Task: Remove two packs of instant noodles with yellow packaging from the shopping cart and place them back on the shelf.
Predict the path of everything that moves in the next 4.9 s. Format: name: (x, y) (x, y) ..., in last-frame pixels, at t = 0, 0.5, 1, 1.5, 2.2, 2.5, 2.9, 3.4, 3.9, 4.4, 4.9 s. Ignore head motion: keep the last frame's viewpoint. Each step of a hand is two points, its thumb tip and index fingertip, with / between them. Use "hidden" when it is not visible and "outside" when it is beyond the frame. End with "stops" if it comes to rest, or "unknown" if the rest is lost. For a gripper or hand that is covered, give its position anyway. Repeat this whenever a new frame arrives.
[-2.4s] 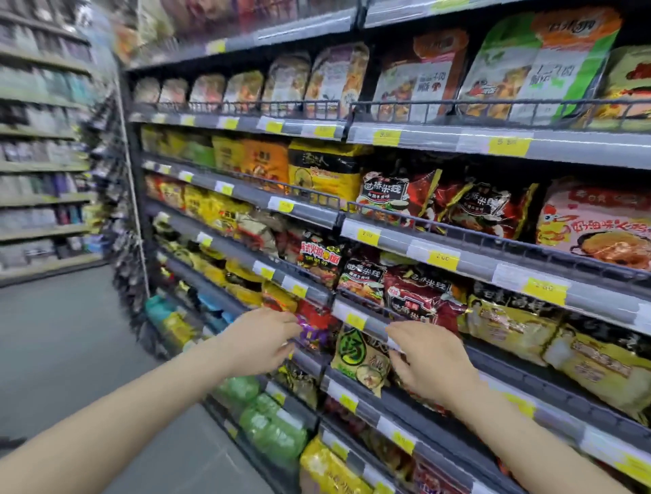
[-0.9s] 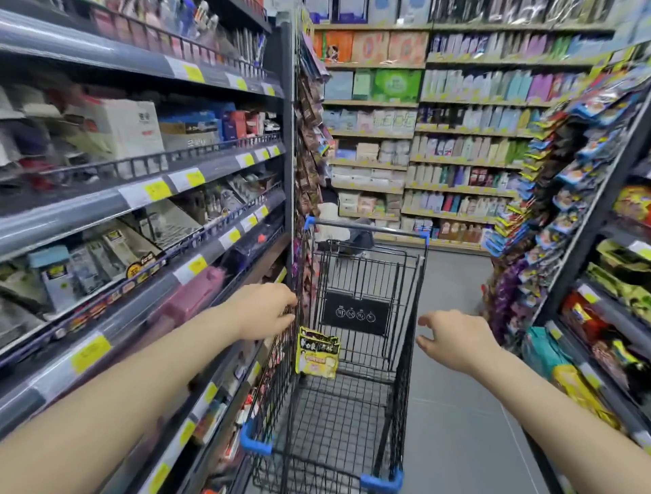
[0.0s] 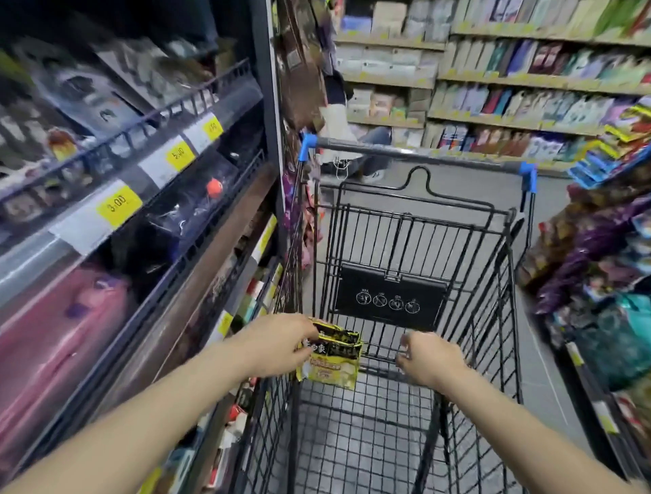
yellow instant noodle pack with black top: (332, 362) (332, 362) (335, 363) (330, 366) (398, 338) (397, 339) (397, 340) (401, 341) (408, 340) (482, 336) outside
yellow instant noodle pack with black top: (337, 334) (337, 334) (337, 334) (337, 334) (331, 341) (328, 341) (328, 342) (337, 346) (344, 347) (356, 318) (418, 263)
left hand: (318, 341)/(322, 332) (318, 347)/(319, 342) (312, 353)/(311, 355) (318, 350)/(316, 348) (327, 345)/(320, 344) (321, 349)/(307, 339) (327, 349)/(303, 332) (325, 346)/(314, 338) (336, 344)/(325, 333) (342, 312)/(335, 314) (414, 254)/(372, 233)
right hand: (394, 349)/(402, 340) (358, 366)/(368, 361) (336, 366)/(351, 357) (331, 364)/(340, 353) (403, 335)/(413, 329) (401, 338)/(410, 333) (402, 339)/(410, 331) (406, 340)/(414, 333) (414, 338)/(423, 332) (496, 334)/(502, 325) outside

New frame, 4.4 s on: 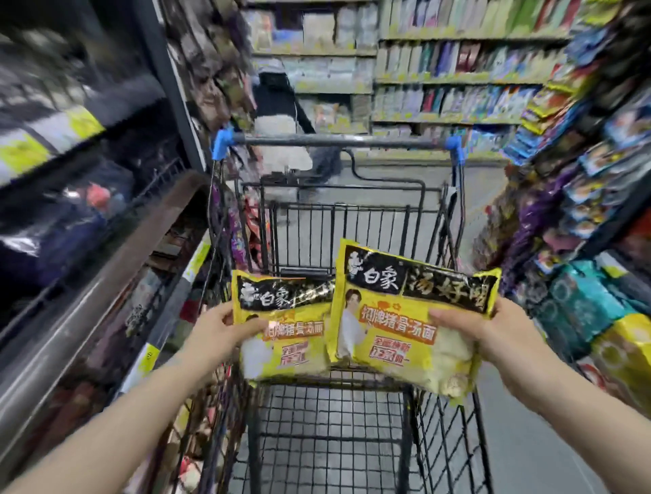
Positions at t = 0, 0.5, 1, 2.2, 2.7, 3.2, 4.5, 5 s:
yellow instant noodle pack with black top: (286, 326) (273, 224) hidden hidden hidden hidden hidden hidden
left hand: (265, 322)/(257, 325) (175, 184)/(214, 198) unknown

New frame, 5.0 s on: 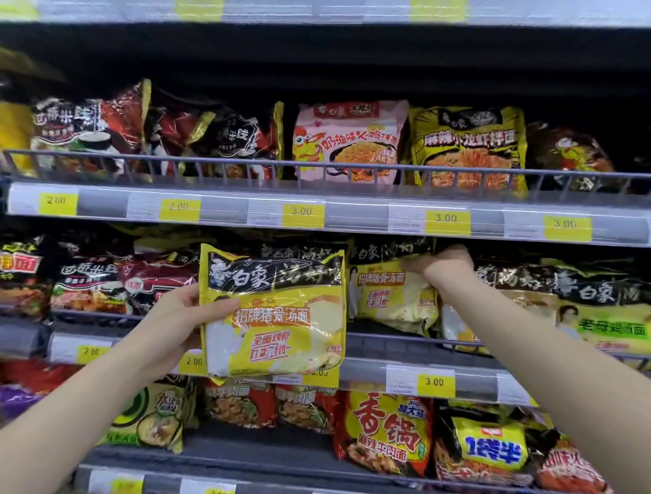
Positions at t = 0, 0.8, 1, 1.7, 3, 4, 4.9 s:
yellow instant noodle pack with black top: (273, 313) (291, 303) (292, 304) (293, 297) (300, 283) (292, 280) (294, 281)
left hand: (243, 318)/(243, 301) (262, 307)/(261, 289) (271, 294)/(261, 287) (266, 290)/(261, 285) (280, 276)/(270, 280) (308, 285)/(291, 283) (361, 302)/(362, 305)
right hand: (395, 260)/(425, 264) (421, 301)/(428, 279) (429, 295)/(435, 273) (338, 282)/(334, 305) (318, 288)/(337, 292) (364, 301)/(367, 287) (425, 311)/(419, 286)

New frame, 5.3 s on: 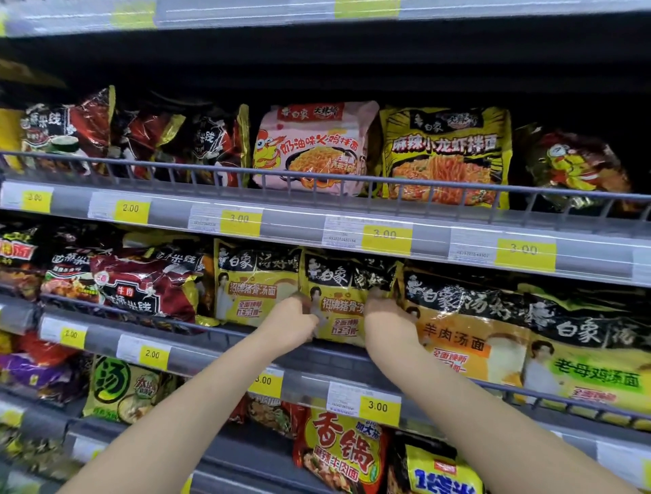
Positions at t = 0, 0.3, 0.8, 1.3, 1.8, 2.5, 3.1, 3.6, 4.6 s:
orange mutton soup noodle pack: (465, 328) (461, 321) (456, 329) (443, 328) (450, 325) stops
green chicken soup noodle pack: (588, 356) (588, 356) (588, 356) (588, 356) (578, 348) (577, 347) (585, 349) (581, 338) (581, 338)
left hand: (313, 316)/(315, 313) (340, 311)/(337, 310) (417, 339)/(405, 339) (416, 345)/(403, 338) (512, 340)/(496, 320) (572, 374)/(547, 354) (550, 360)/(532, 351) (439, 428)/(437, 434) (315, 422)/(316, 385)
right hand: (382, 323)/(380, 294) (437, 324)/(434, 320) (519, 358)/(522, 340) (514, 346)/(507, 328) (650, 366)/outside outside outside (541, 414)/(550, 409) (369, 478)/(373, 461)

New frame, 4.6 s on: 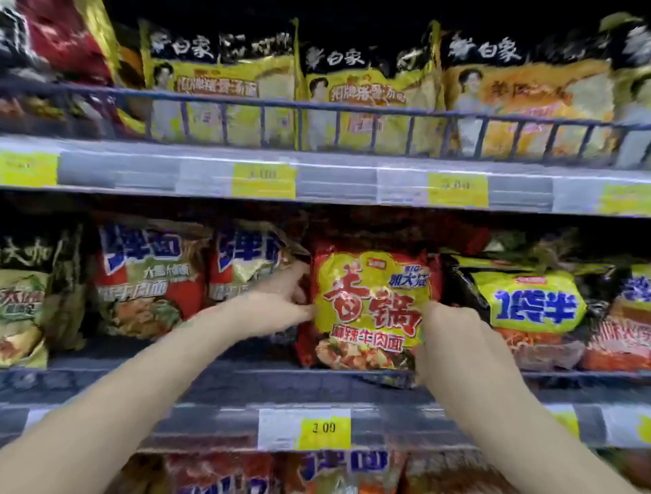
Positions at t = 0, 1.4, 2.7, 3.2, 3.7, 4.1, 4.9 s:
red and yellow spicy beef noodle pack: (370, 309) (362, 323) (286, 299) stops
red and gold noodle pack with blue lettering: (249, 270) (249, 270) (256, 280) (261, 277) (264, 276) (251, 284) (266, 281)
left hand: (322, 309)/(313, 270) (329, 347)/(322, 297) (221, 279)/(219, 274) (225, 306)/(218, 268) (236, 315)/(222, 272) (157, 301)/(173, 281) (112, 307)/(107, 286)
right hand: (423, 336)/(420, 319) (408, 337)/(397, 317) (278, 310)/(293, 249) (295, 312)/(296, 247) (292, 309)/(294, 246) (247, 308)/(247, 309) (177, 309)/(191, 299)

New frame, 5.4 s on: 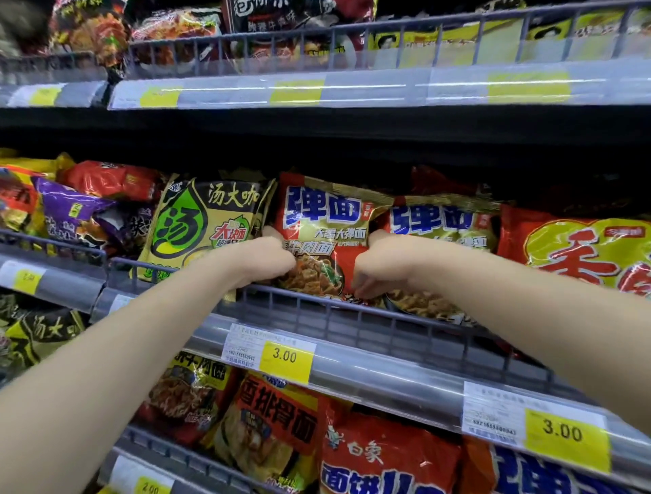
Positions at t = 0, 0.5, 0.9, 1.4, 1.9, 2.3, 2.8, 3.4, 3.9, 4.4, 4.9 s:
red and gold noodle pack with blue lettering: (325, 241) (329, 241) (327, 243) (328, 241) (303, 235) (296, 228) stops
gold and black noodle pack with green droplet: (205, 229) (205, 229) (205, 229) (205, 229) (212, 234) (210, 236) (217, 234) (216, 232) (205, 232) (199, 231) (192, 222)
left hand: (290, 259)/(279, 243) (302, 267)/(278, 244) (307, 269)/(280, 231) (312, 259)/(285, 225) (193, 204)/(202, 188) (169, 232)/(160, 209) (179, 264)/(159, 189) (187, 248)/(163, 206) unknown
right hand: (353, 280)/(358, 261) (353, 287)/(359, 265) (359, 278)/(360, 262) (342, 280)/(353, 267) (311, 238)/(330, 237) (211, 254)/(244, 255) (220, 270)/(254, 248) (235, 250)/(232, 254) (203, 249)/(216, 252) (210, 244)/(200, 258) (235, 260)/(237, 268)

